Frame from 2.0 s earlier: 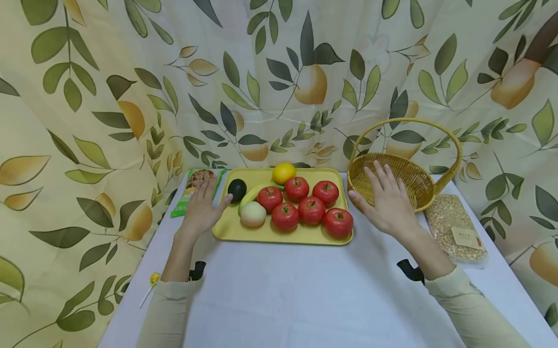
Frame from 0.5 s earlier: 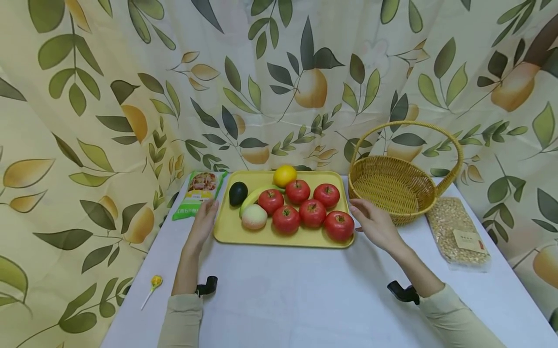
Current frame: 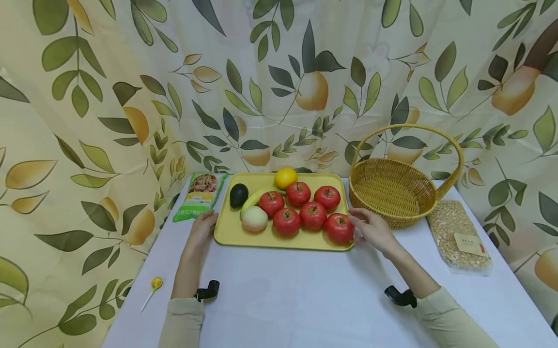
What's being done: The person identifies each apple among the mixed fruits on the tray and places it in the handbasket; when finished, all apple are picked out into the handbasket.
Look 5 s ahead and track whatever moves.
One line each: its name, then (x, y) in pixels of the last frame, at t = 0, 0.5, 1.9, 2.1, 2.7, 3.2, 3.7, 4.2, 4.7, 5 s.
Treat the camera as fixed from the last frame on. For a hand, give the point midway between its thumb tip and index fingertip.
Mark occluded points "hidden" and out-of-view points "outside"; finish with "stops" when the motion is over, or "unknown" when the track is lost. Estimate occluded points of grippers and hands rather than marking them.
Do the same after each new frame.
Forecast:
red apple: (339, 228) (339, 229) (343, 219) (346, 214) (357, 195) (362, 185) (370, 178) (375, 175) stops
left hand: (225, 213) (225, 225) stops
right hand: (358, 213) (355, 216) (359, 207) (363, 203) (373, 185) (377, 175) (385, 168) (390, 164) stops

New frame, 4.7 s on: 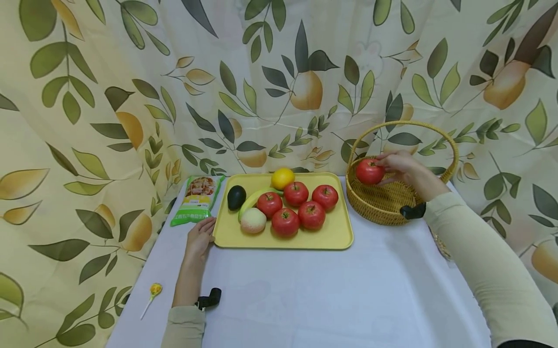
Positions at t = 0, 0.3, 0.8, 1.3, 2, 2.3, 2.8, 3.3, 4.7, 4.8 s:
right hand: (385, 160) (385, 163) (385, 167) (384, 168) (394, 167) (395, 160) (388, 156) (373, 161) (339, 186) (339, 186)

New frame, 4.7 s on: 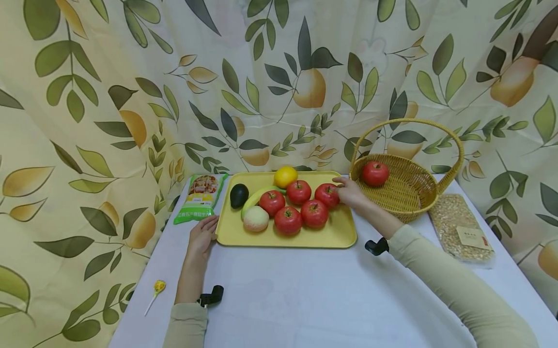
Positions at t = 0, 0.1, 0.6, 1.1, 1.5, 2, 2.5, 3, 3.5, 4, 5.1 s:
red apple: (328, 195) (328, 195) (328, 195) (327, 194) (327, 190) (331, 183) (343, 175) (357, 171) (364, 171) (369, 174) (366, 181)
right hand: (342, 185) (342, 185) (341, 186) (341, 185) (343, 181) (348, 176) (361, 166) (374, 161) (382, 160) (384, 164) (378, 172)

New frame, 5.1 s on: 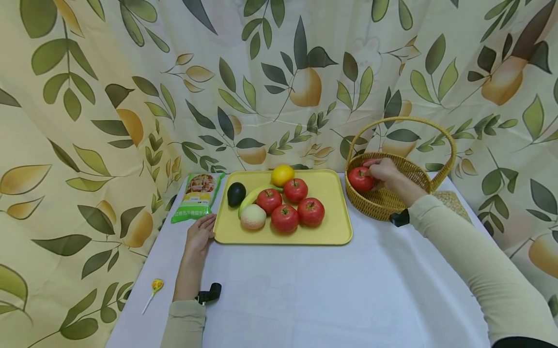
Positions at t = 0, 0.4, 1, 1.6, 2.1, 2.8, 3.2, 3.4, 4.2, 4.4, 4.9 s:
right hand: (374, 170) (374, 172) (381, 166) (370, 161) (351, 169) (333, 191) (327, 197) (324, 199) (324, 201) (324, 201) (330, 194)

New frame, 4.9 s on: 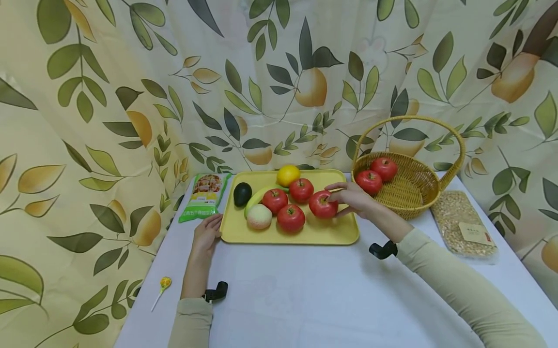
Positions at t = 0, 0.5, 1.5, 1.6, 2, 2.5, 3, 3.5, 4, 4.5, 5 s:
red apple: (323, 204) (333, 195) (359, 182) (361, 180) (373, 179) (384, 182) (383, 189) (382, 194) (375, 193) stops
right hand: (336, 194) (345, 186) (370, 170) (373, 169) (383, 167) (395, 170) (393, 178) (394, 182) (388, 185) (391, 179) (389, 168)

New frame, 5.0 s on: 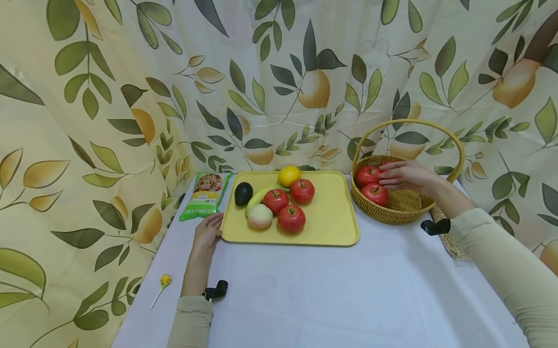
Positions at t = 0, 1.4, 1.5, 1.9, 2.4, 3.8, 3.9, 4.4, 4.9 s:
red apple: (291, 219) (291, 219) (291, 219) (291, 219) (291, 219) (297, 219) (298, 217) (305, 212) (318, 205)
right hand: (390, 171) (328, 187) (325, 189) (315, 197) (308, 204) (308, 208) (310, 206) (317, 201) (329, 194)

